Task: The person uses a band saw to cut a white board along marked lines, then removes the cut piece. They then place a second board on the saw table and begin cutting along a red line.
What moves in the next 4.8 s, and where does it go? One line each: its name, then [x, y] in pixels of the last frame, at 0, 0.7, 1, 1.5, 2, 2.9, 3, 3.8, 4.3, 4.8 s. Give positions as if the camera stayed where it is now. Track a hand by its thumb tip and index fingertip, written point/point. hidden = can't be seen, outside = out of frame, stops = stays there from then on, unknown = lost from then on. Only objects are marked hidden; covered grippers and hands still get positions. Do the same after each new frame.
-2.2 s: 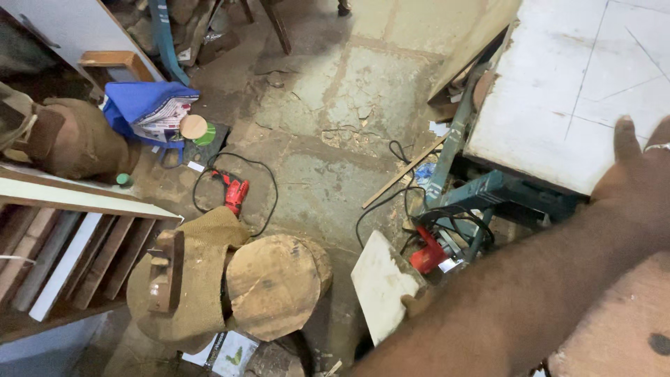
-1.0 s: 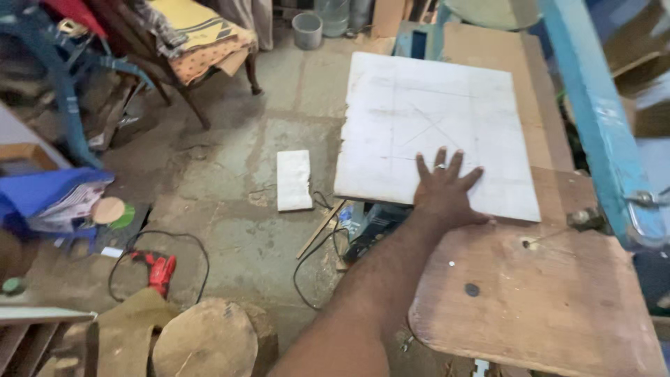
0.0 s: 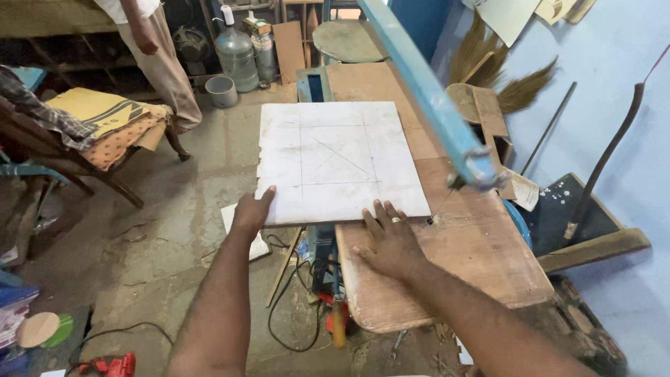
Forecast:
square white board with pencil marks: [338, 161] [284, 222] [260, 270] [262, 287] [263, 307] outside outside outside outside outside
left hand: [280, 182]/[258, 187] [233, 272]/[234, 266] [224, 336]/[226, 328] [243, 360]/[245, 348] [265, 364]/[274, 360] outside outside outside outside outside
right hand: [356, 249]/[367, 209] [387, 242]/[399, 218] [368, 243]/[382, 229] [377, 244]/[383, 233] [371, 277]/[377, 253] [293, 309]/[292, 281] [284, 319]/[278, 296] [189, 371]/[196, 372] [268, 292]/[261, 287] [405, 267]/[393, 251]

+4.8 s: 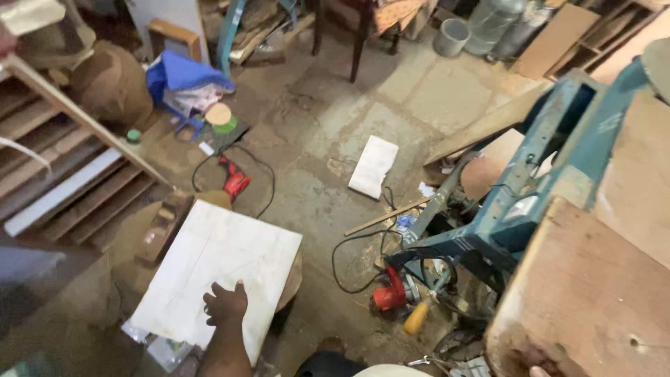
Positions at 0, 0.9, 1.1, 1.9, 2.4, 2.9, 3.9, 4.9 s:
plywood board with red line: [487, 124] [487, 124] [485, 139] [470, 139] [456, 126] [402, 162] [434, 237] [442, 328]
left hand: [245, 275]/[212, 278] [495, 137]/[481, 124] [512, 135]/[508, 118] [514, 128]/[515, 125] [492, 108]/[494, 94] [478, 84]/[475, 82] outside [353, 303]/[364, 298]
right hand: [528, 356]/[526, 330] [543, 212]/[578, 196] [542, 224]/[571, 210] [548, 270]/[548, 257] [540, 263]/[547, 251] [527, 230]/[550, 218] [523, 307]/[499, 291] outside

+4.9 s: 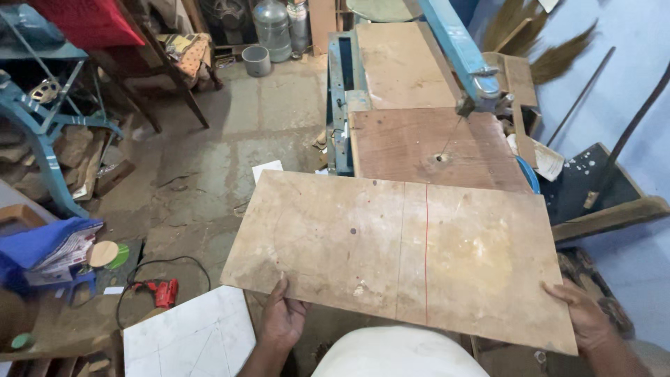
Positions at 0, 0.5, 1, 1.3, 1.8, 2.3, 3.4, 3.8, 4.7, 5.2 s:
plywood board with red line: [398, 251] [419, 237] [427, 233] [424, 235] [427, 230] [426, 228] [423, 225] [419, 224] [414, 222] [409, 220]
left hand: [282, 276]/[292, 268] [332, 272]/[353, 281] [379, 183]/[368, 177] [419, 175]/[407, 153] [419, 172]/[412, 157] [421, 168]/[414, 156] [423, 165]/[418, 156] [423, 165]/[419, 155] [425, 162]/[421, 152] [426, 160]/[421, 151]
right hand: [544, 280]/[522, 280] [555, 251]/[576, 229] [554, 244]/[569, 226] [508, 287]/[517, 247] [475, 313]/[476, 260] [475, 310]/[478, 259] [475, 307]/[480, 257] [477, 306]/[482, 256] [487, 315]/[485, 244] [489, 317]/[484, 243]

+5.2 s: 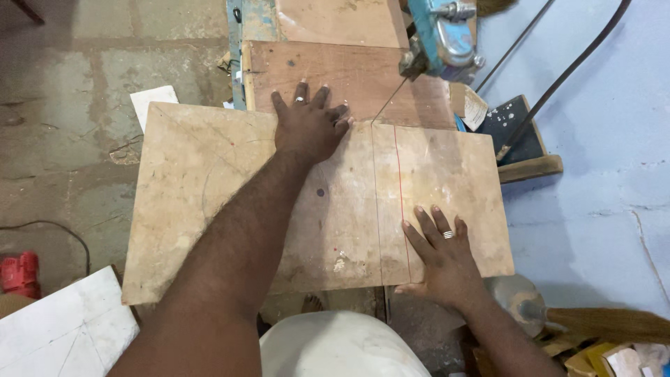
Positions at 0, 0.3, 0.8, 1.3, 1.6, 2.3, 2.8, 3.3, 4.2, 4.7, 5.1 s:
plywood board with red line: [322, 204] [324, 206] [347, 206] [351, 211] [348, 212] [351, 208] [349, 207] stops
left hand: [348, 122]/[342, 106] [346, 123]/[342, 106] [339, 125]/[335, 108] [335, 124]/[329, 105] [335, 123]/[328, 104] [334, 122]/[327, 104] [335, 120]/[329, 102] [335, 119]/[328, 99] [335, 115]/[328, 97] stops
right hand: [401, 298]/[404, 221] [398, 297]/[403, 220] [392, 292]/[397, 223] [387, 294]/[398, 222] [394, 297]/[400, 230] [392, 292]/[400, 214] stops

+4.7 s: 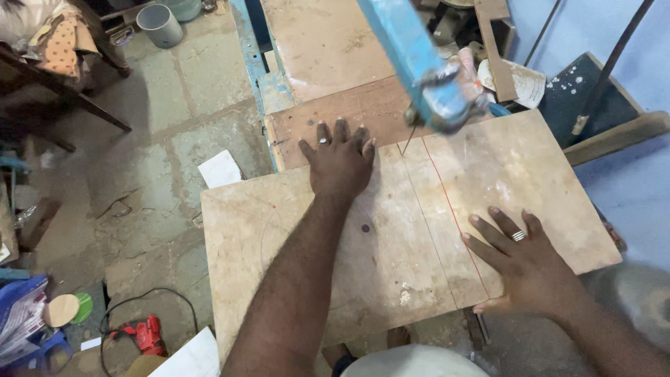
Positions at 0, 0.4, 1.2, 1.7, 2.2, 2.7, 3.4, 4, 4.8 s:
left hand: [370, 145]/[360, 128] [371, 143]/[360, 127] [376, 140]/[363, 121] [376, 139]/[361, 121] [375, 137]/[359, 121] [377, 138]/[363, 121] [376, 136]/[361, 118] stops

